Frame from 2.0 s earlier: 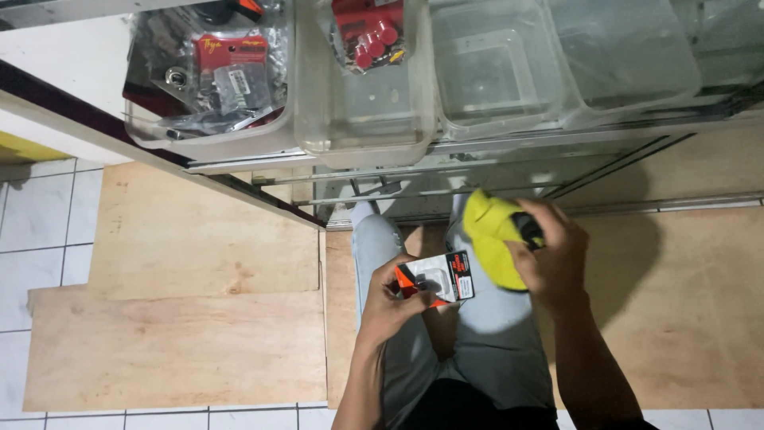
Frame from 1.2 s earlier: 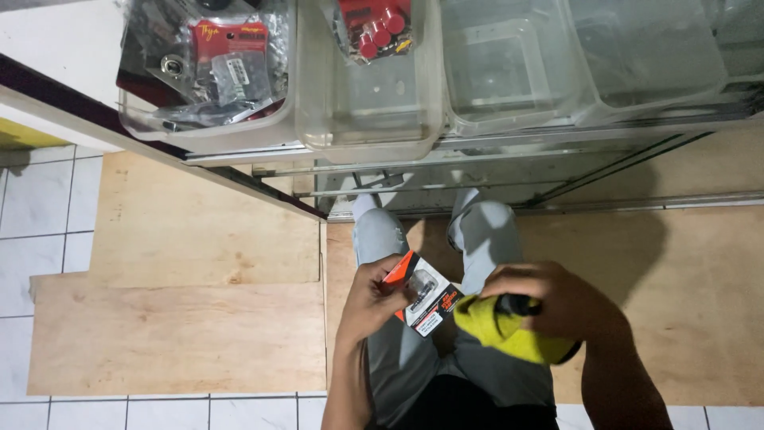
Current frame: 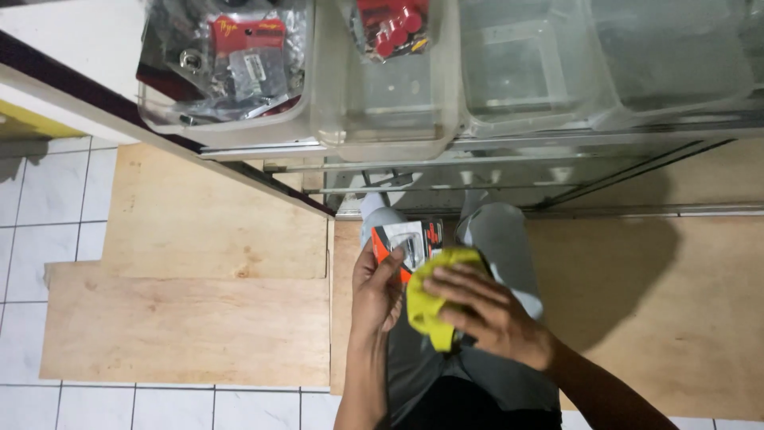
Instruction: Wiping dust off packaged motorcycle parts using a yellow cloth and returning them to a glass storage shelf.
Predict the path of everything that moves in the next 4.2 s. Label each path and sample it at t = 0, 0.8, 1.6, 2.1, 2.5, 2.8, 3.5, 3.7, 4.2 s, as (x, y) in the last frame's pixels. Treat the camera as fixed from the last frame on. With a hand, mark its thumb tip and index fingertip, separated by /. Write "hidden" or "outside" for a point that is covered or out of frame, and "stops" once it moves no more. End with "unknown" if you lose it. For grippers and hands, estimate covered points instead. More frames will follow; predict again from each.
yellow and black cloth: (437, 296) (466, 330) (499, 312) (434, 313) (437, 286) stops
orange, white and black carded part pack: (407, 248) (421, 269) (415, 259) (344, 234) (379, 110) (406, 42) (398, 46) stops
left hand: (397, 254)/(396, 229) (396, 251)/(414, 251) (392, 242)/(412, 241) (297, 226)/(320, 206) (331, 72)/(346, 73) (390, 12)/outside (397, 23)/(400, 7) (394, 13)/(393, 5) (391, 17)/(388, 13)
right hand: (439, 320)/(437, 309) (472, 357)/(468, 330) (514, 333)/(503, 309) (436, 324)/(435, 300) (445, 296)/(439, 269) (435, 306)/(431, 275) (436, 303)/(431, 274) stops

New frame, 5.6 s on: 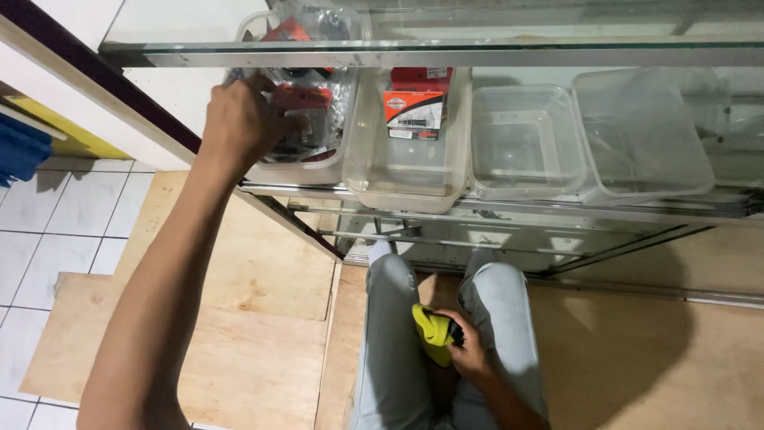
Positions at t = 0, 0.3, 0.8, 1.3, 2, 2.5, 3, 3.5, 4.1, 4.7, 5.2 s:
clear bag of metal parts with red label: (302, 115) (304, 106) (305, 97) (273, 92) (236, 108) (312, 260) (338, 265) (362, 281) (371, 281) stops
left hand: (295, 118)/(272, 87) (303, 122)/(294, 97) (290, 76)/(285, 87) (244, 80)/(228, 69) (236, 121)/(234, 107) (321, 280)/(312, 257) (338, 266)/(343, 274) (359, 276)/(356, 258) (368, 275)/(361, 264) (370, 268)/(371, 268) (370, 271)/(368, 267)
right hand: (440, 342)/(436, 313) (438, 339)/(438, 313) (441, 339)/(438, 312) (441, 337)/(442, 310) (445, 339)/(445, 307) (450, 331)/(455, 303) stops

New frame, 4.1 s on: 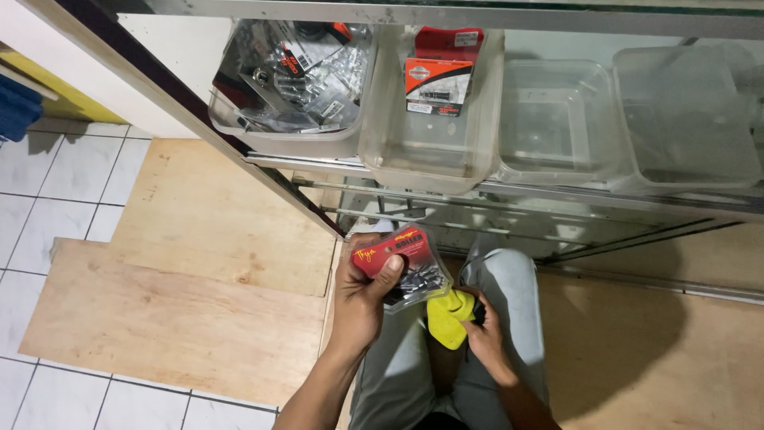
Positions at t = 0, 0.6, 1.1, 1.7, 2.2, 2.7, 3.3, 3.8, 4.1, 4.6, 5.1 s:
yellow and black cloth: (451, 317) (451, 317) (453, 318) (455, 315) (456, 311) (457, 313) (456, 317) (455, 312) (456, 316) (475, 296) (441, 297)
clear bag of metal parts with red label: (401, 268) (402, 261) (402, 264) (392, 264) (385, 257) (394, 263) (409, 258) (407, 261) (402, 265) (358, 266) (385, 275)
left hand: (396, 260)/(388, 248) (398, 254)/(398, 253) (398, 257)/(395, 252) (381, 259)/(385, 251) (367, 259)/(372, 249) (377, 262)/(379, 261) (399, 259)/(401, 238) (400, 263)/(397, 235) (392, 270)/(393, 242) (293, 269)/(336, 224) (345, 273)/(381, 236)
right hand: (459, 321)/(465, 291) (457, 320)/(463, 291) (458, 321)/(463, 291) (462, 318)/(465, 288) (462, 316)/(466, 289) (463, 316)/(466, 287) (462, 316)/(467, 288) (462, 318)/(466, 288) (464, 321)/(469, 290) (488, 297)/(489, 283) (429, 302)/(433, 295)

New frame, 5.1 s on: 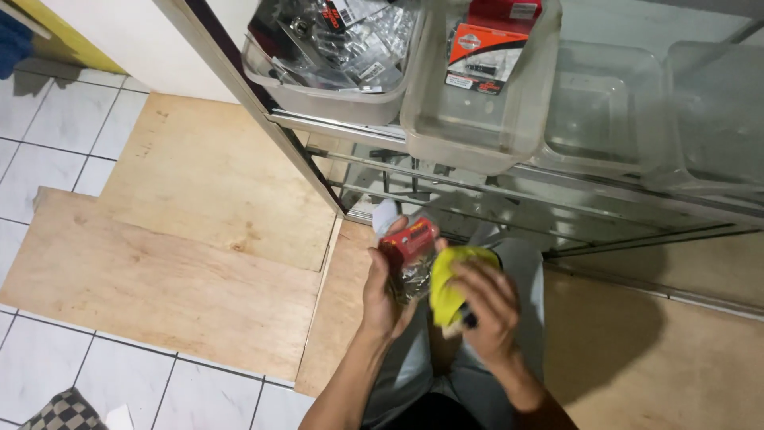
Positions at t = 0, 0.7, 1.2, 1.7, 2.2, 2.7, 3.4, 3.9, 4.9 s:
yellow and black cloth: (457, 284) (494, 284) (499, 271) (483, 276) (495, 274) (505, 288) (448, 316) (471, 275) (492, 294)
clear bag of metal parts with red label: (409, 256) (432, 260) (431, 262) (436, 265) (454, 276) (465, 281) (464, 266) (459, 270) (448, 277)
left hand: (371, 250)/(406, 217) (370, 245)/(422, 217) (368, 256)/(421, 220) (383, 256)/(432, 226) (417, 250)/(464, 237) (443, 249)/(482, 244) (431, 249)/(468, 235) (421, 247)/(464, 254) (422, 253)/(459, 240)
right hand: (444, 288)/(450, 281) (500, 299)/(511, 272) (503, 283)/(510, 257) (472, 281)/(482, 263) (487, 280)/(493, 264) (494, 305)/(502, 274) (458, 336)/(453, 297) (465, 292)/(457, 263) (507, 318)/(498, 274)

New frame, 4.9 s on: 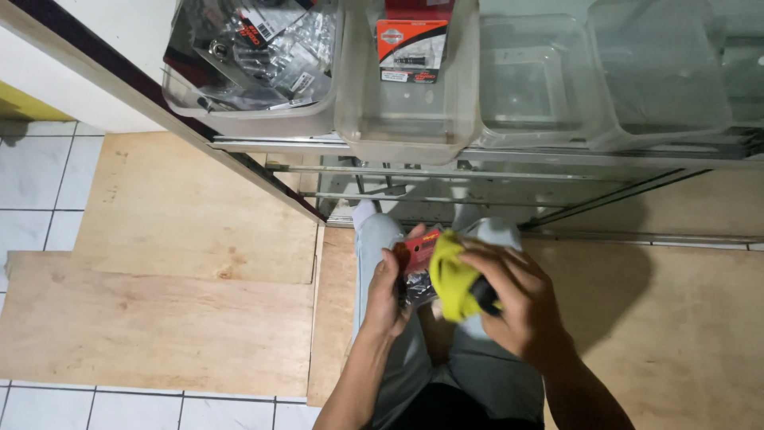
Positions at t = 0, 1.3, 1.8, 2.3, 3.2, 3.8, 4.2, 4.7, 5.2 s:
yellow and black cloth: (461, 277) (467, 297) (430, 347) (418, 341) (497, 287) (495, 281) (486, 280) (427, 332) (404, 297)
clear bag of metal parts with red label: (418, 268) (412, 249) (416, 257) (410, 257) (410, 261) (411, 264) (411, 260) (413, 261) (428, 245)
left hand: (387, 249)/(424, 227) (385, 243)/(429, 221) (363, 237)/(408, 210) (356, 238)/(400, 209) (354, 239)/(405, 210) (357, 248)/(410, 219) (359, 246)/(409, 216) (377, 258)/(417, 224) (374, 240)/(417, 213)
right hand: (480, 298)/(462, 256) (443, 286)/(431, 246) (450, 359)/(416, 328) (445, 350)/(406, 319) (511, 299)/(501, 250) (510, 291)/(498, 245) (502, 289)/(493, 246) (431, 325)/(411, 299) (416, 311)/(409, 281)

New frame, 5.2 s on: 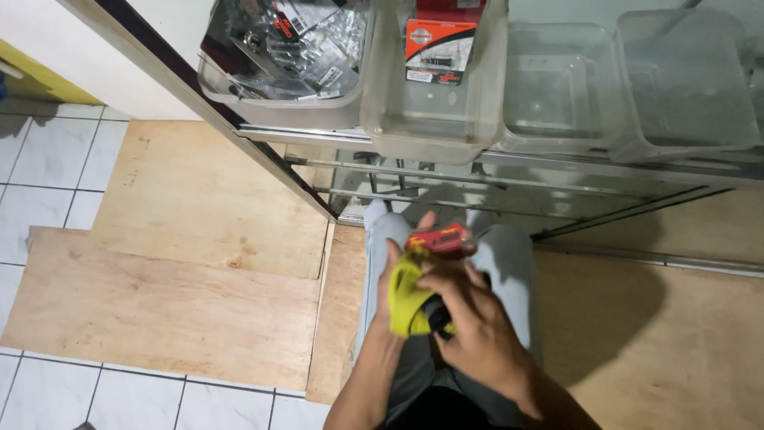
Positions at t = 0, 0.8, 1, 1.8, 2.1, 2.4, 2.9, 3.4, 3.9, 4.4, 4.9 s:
yellow and black cloth: (414, 299) (488, 255) (444, 280) (473, 276) (437, 317) (454, 252) (492, 287) (478, 313) (453, 348) (442, 322) (430, 297)
clear bag of metal parts with red label: (441, 248) (426, 263) (418, 249) (430, 266) (434, 254) (422, 277) (430, 257) (416, 244) (415, 252) (409, 250) (409, 247)
left hand: (388, 241)/(431, 216) (375, 242)/(422, 219) (384, 239)/(418, 215) (402, 243)/(436, 227) (392, 238)/(425, 219) (399, 238)/(435, 224) (389, 244)/(422, 223) (383, 243)/(402, 208) (378, 247)/(397, 217) (364, 268)/(386, 226) (374, 263)/(392, 225)
right hand: (426, 314)/(421, 283) (500, 271)/(495, 254) (447, 291)/(446, 273) (500, 309)/(476, 264) (439, 339)/(425, 323) (460, 260)/(451, 244) (519, 320)/(494, 271) (494, 336)/(476, 299) (456, 350)/(441, 326) (455, 335)/(446, 295) (448, 321)/(438, 277)

